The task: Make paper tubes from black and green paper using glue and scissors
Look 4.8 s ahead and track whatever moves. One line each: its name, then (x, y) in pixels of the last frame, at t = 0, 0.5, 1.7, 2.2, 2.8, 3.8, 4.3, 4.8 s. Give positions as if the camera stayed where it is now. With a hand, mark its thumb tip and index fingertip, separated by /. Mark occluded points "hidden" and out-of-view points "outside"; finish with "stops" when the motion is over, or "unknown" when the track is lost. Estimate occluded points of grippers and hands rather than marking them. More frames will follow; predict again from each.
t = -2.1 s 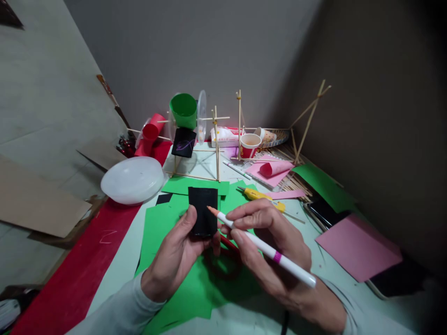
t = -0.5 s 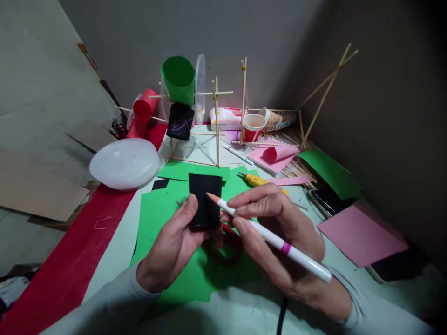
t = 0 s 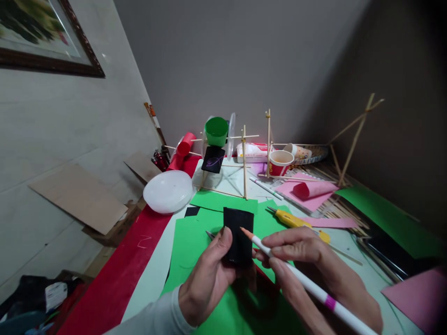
left hand: (232, 223)/(251, 236) (236, 225)/(251, 234) (236, 223)/(247, 239) (231, 226)/(249, 237) (231, 223)/(251, 240) (234, 225)/(253, 234) stops

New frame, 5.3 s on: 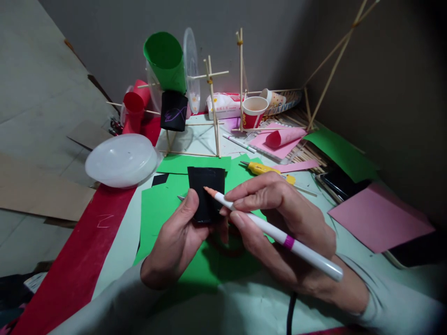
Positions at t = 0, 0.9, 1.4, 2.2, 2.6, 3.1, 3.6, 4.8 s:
black paper tube: (207, 195) (209, 193) (210, 193) (207, 190) (217, 199) (226, 224) (216, 226) (207, 206)
white marker with orange tip and purple band: (273, 233) (270, 227) (272, 222) (294, 214) (268, 194) (261, 196) (256, 194) (309, 238)
left hand: (200, 184)/(216, 193) (208, 185)/(220, 191) (209, 188)/(218, 178) (197, 182)/(217, 186) (207, 190)/(224, 183) (209, 194)/(209, 199) (202, 198)/(202, 203) (200, 189)/(201, 193)
right hand: (235, 219)/(239, 220) (234, 215)/(239, 219) (236, 208)/(239, 212) (252, 195)/(249, 184) (235, 182)/(232, 186) (230, 189)/(236, 204) (230, 184)/(228, 189) (265, 220)/(264, 225)

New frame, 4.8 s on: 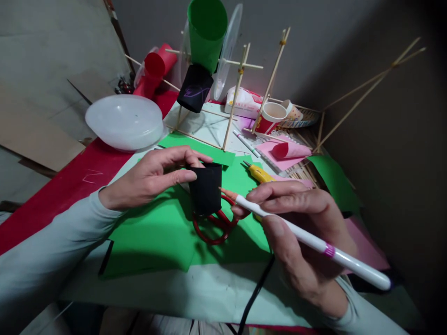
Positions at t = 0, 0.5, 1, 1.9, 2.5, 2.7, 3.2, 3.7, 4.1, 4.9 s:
black paper tube: (206, 189) (215, 199) (215, 204) (215, 203) (214, 203) (215, 191) (212, 199) (208, 177) (211, 177) (204, 183)
white marker with orange tip and purple band: hidden hidden hidden (283, 259) hidden hidden hidden (326, 162) (321, 185) (315, 200)
white marker with pink tip and green band: (247, 144) (247, 144) (247, 144) (247, 144) (247, 144) (247, 144) (247, 144) (247, 144) (247, 144) (249, 121)
left hand: (204, 170)/(203, 175) (206, 181)/(201, 183) (205, 190)/(201, 190) (206, 194)/(201, 193) (205, 185)/(198, 185) (204, 184)/(198, 183) (207, 181)/(199, 182) (197, 168)/(196, 161) (201, 162)/(197, 169) (196, 161)/(194, 172)
right hand: (263, 214)/(266, 216) (241, 229)/(258, 225) (239, 227)/(257, 233) (233, 232)/(246, 239) (246, 224)/(260, 232) (257, 213)/(264, 217) (251, 206)/(264, 215) (279, 194)/(264, 192) (310, 189)/(296, 196) (237, 132)/(239, 128)

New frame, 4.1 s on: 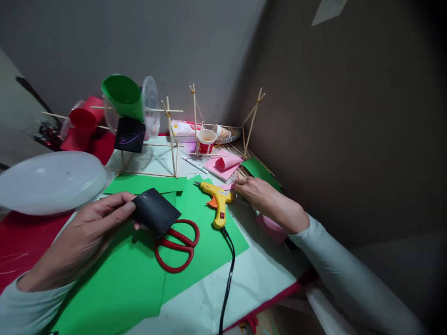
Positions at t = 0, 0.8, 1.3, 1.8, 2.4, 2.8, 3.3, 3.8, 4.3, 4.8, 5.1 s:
black paper tube: (156, 211) (149, 220) (151, 237) (154, 246) (142, 254) (145, 250) (130, 245) (149, 262) (153, 235) (147, 230) (151, 235)
white marker with orange tip and purple band: (241, 186) (241, 198) stops
white marker with pink tip and green band: (195, 165) (186, 150) (167, 198) (165, 200) (164, 218) (166, 216) (185, 184) (154, 203) (232, 171) (184, 210) (211, 225)
white marker cap: hidden (180, 138) (144, 183) (142, 186) (143, 213) (141, 215) (123, 205) hidden hidden hidden hidden
left hand: (142, 202)/(141, 209) (135, 205)/(139, 213) (133, 216)/(136, 229) (138, 221)/(138, 236) (144, 204)/(148, 223) (144, 208)/(142, 228) (125, 194)/(125, 212) (158, 211)/(160, 226) (134, 208)/(145, 210) (140, 222)/(146, 226) (150, 221)/(150, 229)
right hand: (243, 189)/(238, 197) (179, 162)/(181, 157) (170, 198)/(173, 204) (167, 204)/(167, 213) (164, 218)/(179, 232) (166, 219)/(177, 229) (185, 191)/(193, 202) (143, 223)/(163, 221) (230, 177)/(230, 178) (186, 253)/(179, 199) (196, 233)/(182, 228)

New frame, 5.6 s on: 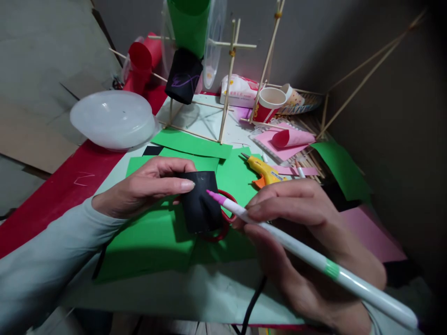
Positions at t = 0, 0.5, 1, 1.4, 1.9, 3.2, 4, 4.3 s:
black paper tube: (200, 202) (203, 207) (203, 209) (204, 206) (205, 204) (203, 199) (182, 200) (183, 211)
white marker with pink tip and green band: (311, 258) (293, 256) (286, 254) (289, 271) (287, 260) (285, 281) (313, 236) (306, 229)
left hand: (199, 184)/(194, 193) (202, 190)/(195, 198) (201, 193)/(193, 203) (200, 191)/(192, 200) (198, 191)/(194, 198) (196, 187)/(189, 192) (183, 158)/(189, 178) (190, 178)/(187, 189)
right hand: (246, 223)/(249, 221) (235, 227)/(239, 230) (232, 228)/(237, 232) (234, 236)/(241, 245) (232, 231)/(240, 243) (234, 250)/(245, 262) (255, 212)/(259, 224) (257, 205)/(248, 202)

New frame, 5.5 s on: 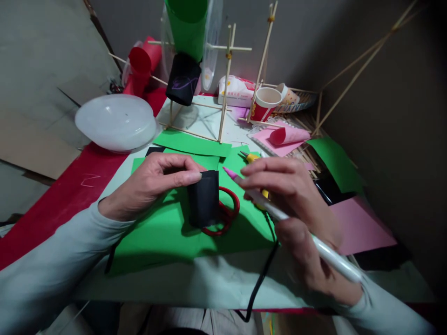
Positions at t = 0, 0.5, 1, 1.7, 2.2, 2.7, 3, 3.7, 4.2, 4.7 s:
black paper tube: (203, 198) (206, 194) (207, 197) (202, 193) (202, 195) (206, 195) (208, 196) (206, 193) (205, 191) (206, 189)
white marker with pink tip and green band: (292, 224) (278, 241) (270, 243) (273, 253) (281, 254) (296, 252) (286, 251) (282, 260) (280, 263) (283, 258)
left hand: (206, 175)/(200, 185) (206, 172)/(199, 181) (207, 174)/(199, 184) (201, 168)/(193, 179) (202, 171)/(194, 181) (205, 171)/(197, 180) (206, 171)/(200, 180) (203, 172)/(196, 178) (199, 170)/(194, 176) (204, 168)/(192, 174)
right hand: (274, 216)/(238, 194) (233, 221)/(243, 219) (227, 220)/(237, 225) (229, 230)/(237, 245) (234, 227)/(246, 240) (240, 218)/(253, 234) (235, 217)/(246, 230) (237, 223)/(254, 245) (236, 226)/(253, 246) (238, 224)/(252, 240)

